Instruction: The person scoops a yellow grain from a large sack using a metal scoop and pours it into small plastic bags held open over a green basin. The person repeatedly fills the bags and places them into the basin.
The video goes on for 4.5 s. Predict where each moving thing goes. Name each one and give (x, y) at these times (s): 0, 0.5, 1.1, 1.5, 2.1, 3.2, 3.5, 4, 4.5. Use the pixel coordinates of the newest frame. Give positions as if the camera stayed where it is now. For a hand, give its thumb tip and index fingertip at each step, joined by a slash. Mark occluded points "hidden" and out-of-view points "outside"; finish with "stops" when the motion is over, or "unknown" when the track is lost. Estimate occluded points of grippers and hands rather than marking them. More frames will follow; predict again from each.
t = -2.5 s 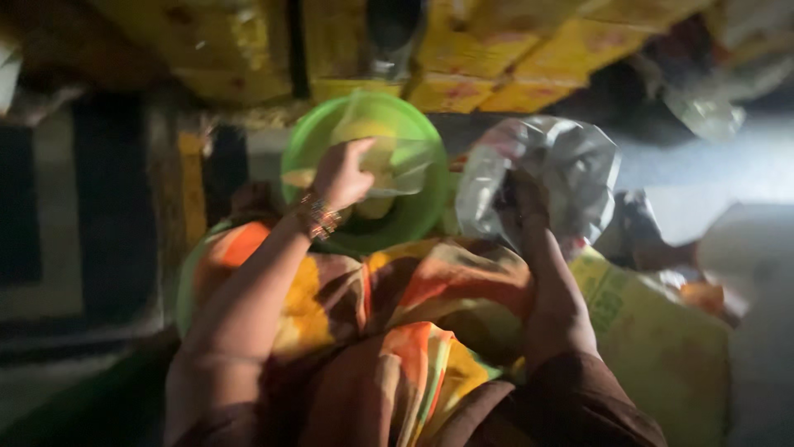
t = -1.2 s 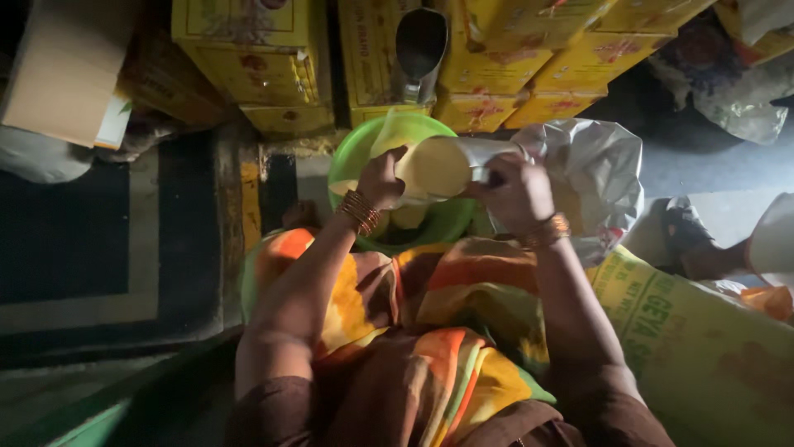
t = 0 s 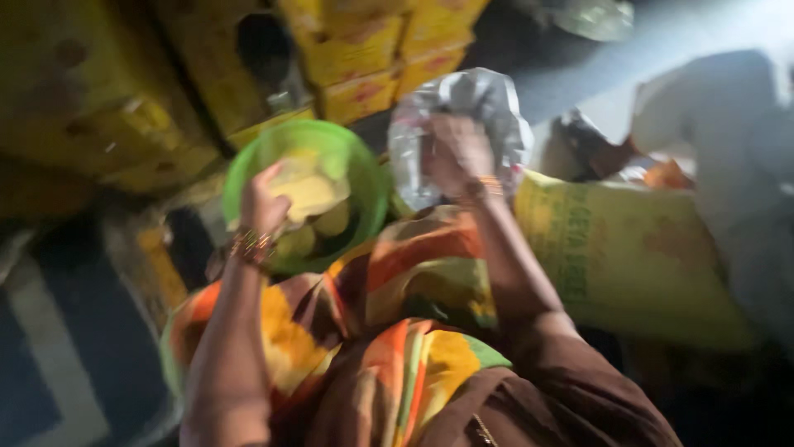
steel mug scoop with handle: (442, 159) hidden hidden hidden (439, 186) (439, 186) (439, 186) (443, 177) (445, 184)
small clear plastic bag: (306, 191) (305, 204) (325, 193) (312, 210) (327, 206) (315, 207) (324, 207) (343, 209) (343, 209)
left hand: (285, 197)/(283, 162) (282, 212)/(285, 172) (277, 211)/(297, 183) (289, 185)/(303, 164) (320, 173)/(337, 152) (307, 182)/(321, 153) (319, 179)/(325, 148) (308, 186)/(316, 161) (286, 212)/(295, 186)
right hand: (430, 157)/(429, 135) (340, 184)/(346, 185) (368, 176)/(370, 177) (349, 237)/(343, 235) (319, 240)/(326, 239) (316, 236)/(318, 233) (318, 239)/(321, 232) (427, 152)/(438, 156) (432, 184)/(442, 188)

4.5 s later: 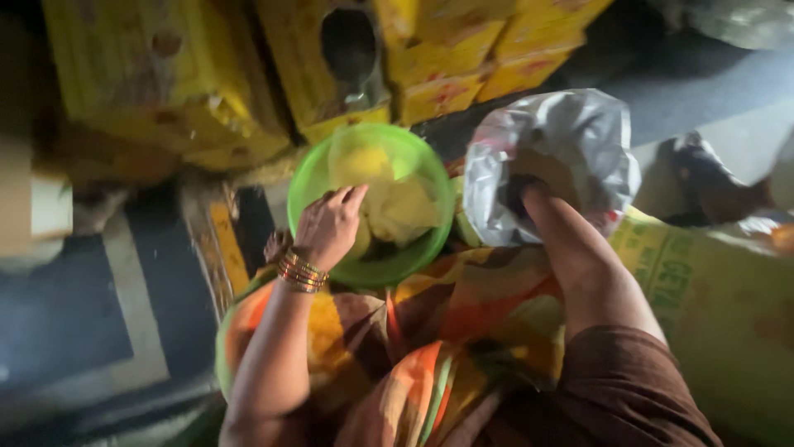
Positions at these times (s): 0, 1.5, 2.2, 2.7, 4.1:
steel mug scoop with handle: (519, 196) (526, 195) (523, 201) (528, 198) (527, 174)
left hand: (350, 210)/(362, 186) (397, 273)/(409, 256) (395, 269)/(414, 249) (393, 266)/(411, 247) (388, 236)/(402, 218)
right hand: (504, 192)/(514, 197) (526, 198)/(537, 205) (501, 202)/(511, 208) (501, 197)/(512, 204) (528, 168)/(534, 179)

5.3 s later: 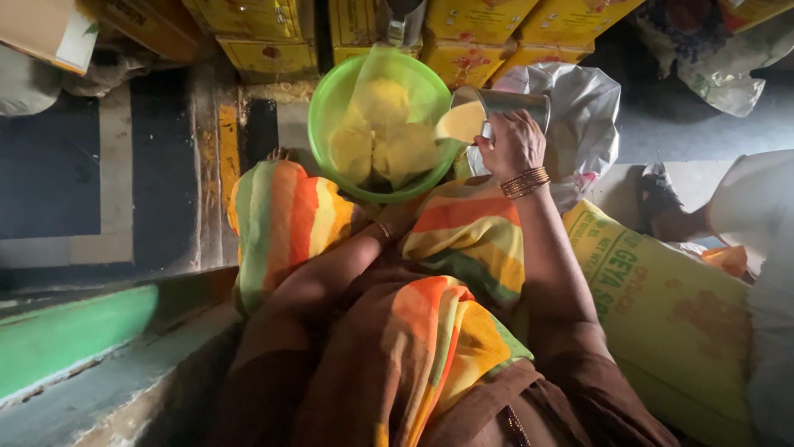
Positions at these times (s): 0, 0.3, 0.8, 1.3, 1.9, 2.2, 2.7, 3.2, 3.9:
steel mug scoop with handle: (502, 112) (507, 110) (510, 101) (552, 111) (522, 147) stops
left hand: (430, 207)/(422, 200) (430, 206)/(424, 198) (429, 206)/(426, 195) (427, 216)/(427, 202) (412, 124)/(423, 99) (356, 93)/(357, 63) (306, 142)/(300, 138) (221, 122)/(218, 123) (281, 91)/(277, 93)
right hand: (479, 138)/(491, 126) (479, 139)/(492, 129) (483, 140)/(490, 128) (557, 142)/(578, 140) (499, 207)/(511, 187) (700, 240)/(727, 239) (737, 138)/(761, 116) outside (566, 180)/(578, 156)

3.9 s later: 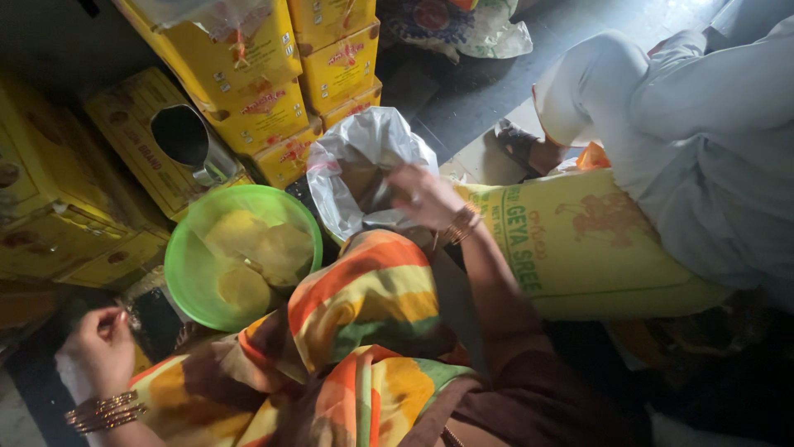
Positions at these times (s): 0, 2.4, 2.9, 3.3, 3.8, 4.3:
small clear plastic bag with white label: hidden (150, 50) (210, 247) (209, 248) (228, 276) (231, 277)
left hand: (122, 317)/(121, 320) (203, 275)/(197, 269) (203, 258)/(169, 241) (175, 266)/(177, 259) (181, 269)/(183, 265) (183, 264)/(179, 260)
right hand: (400, 204)/(393, 180) (141, 8)/(127, 11) (206, 181)/(205, 183) (227, 203)/(206, 172) (224, 235)/(214, 227) (233, 244)/(230, 240)

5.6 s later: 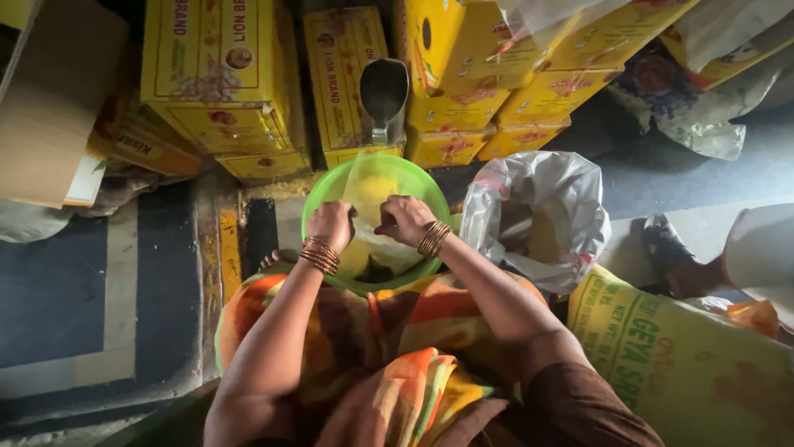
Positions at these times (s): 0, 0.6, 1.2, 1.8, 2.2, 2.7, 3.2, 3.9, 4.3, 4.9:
small clear plastic bag with white label: (382, 242) (407, 237) (446, 199) (431, 195) (392, 250) (391, 238) (405, 232) (407, 233) (399, 232) (395, 235)
left hand: (347, 212)/(353, 214) (391, 195)/(400, 179) (460, 281)/(461, 277) (446, 267)/(470, 242) (401, 248)/(415, 215) (364, 227)/(373, 195) (374, 228)/(389, 201) (380, 226)/(393, 205) (376, 229)/(387, 208) (369, 221)/(380, 190)
right hand: (375, 231)/(387, 222) (391, 207)/(385, 206) (426, 163)/(429, 152) (396, 180)/(414, 153) (364, 268)/(362, 244) (396, 242)/(389, 226) (524, 217)/(531, 210) (503, 225)/(510, 223) (500, 244)/(507, 244) (493, 216)/(494, 221)

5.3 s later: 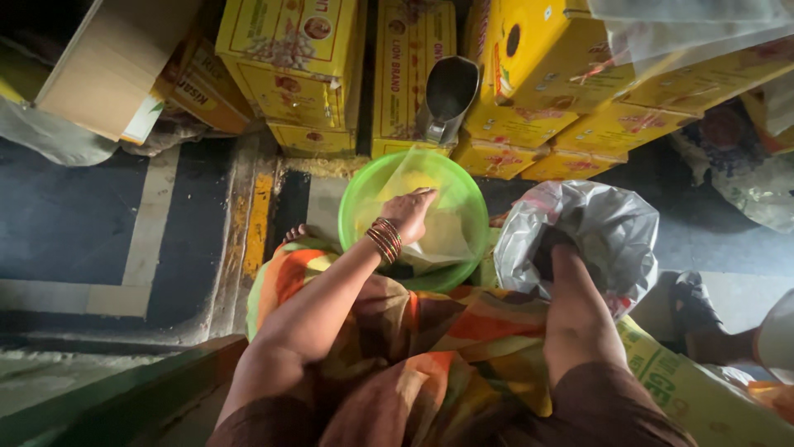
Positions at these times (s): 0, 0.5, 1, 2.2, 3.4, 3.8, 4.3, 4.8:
steel mug scoop with handle: (548, 252) (553, 261) (550, 260) (589, 246) (468, 213) (495, 213) (563, 237) (555, 253)
left hand: (416, 216)/(435, 189) (419, 212)/(440, 185) (425, 219)/(443, 190) (415, 223)/(431, 192) (425, 216)/(438, 184) (408, 215)/(427, 186) (401, 215)/(418, 190) (400, 215)/(416, 187)
right hand: (526, 242)/(536, 247) (530, 253)/(541, 261) (528, 247)/(538, 254) (643, 265)/(633, 263) (439, 231)/(455, 223) (471, 227)/(487, 217) (556, 231)/(572, 232) (526, 254)/(540, 259)

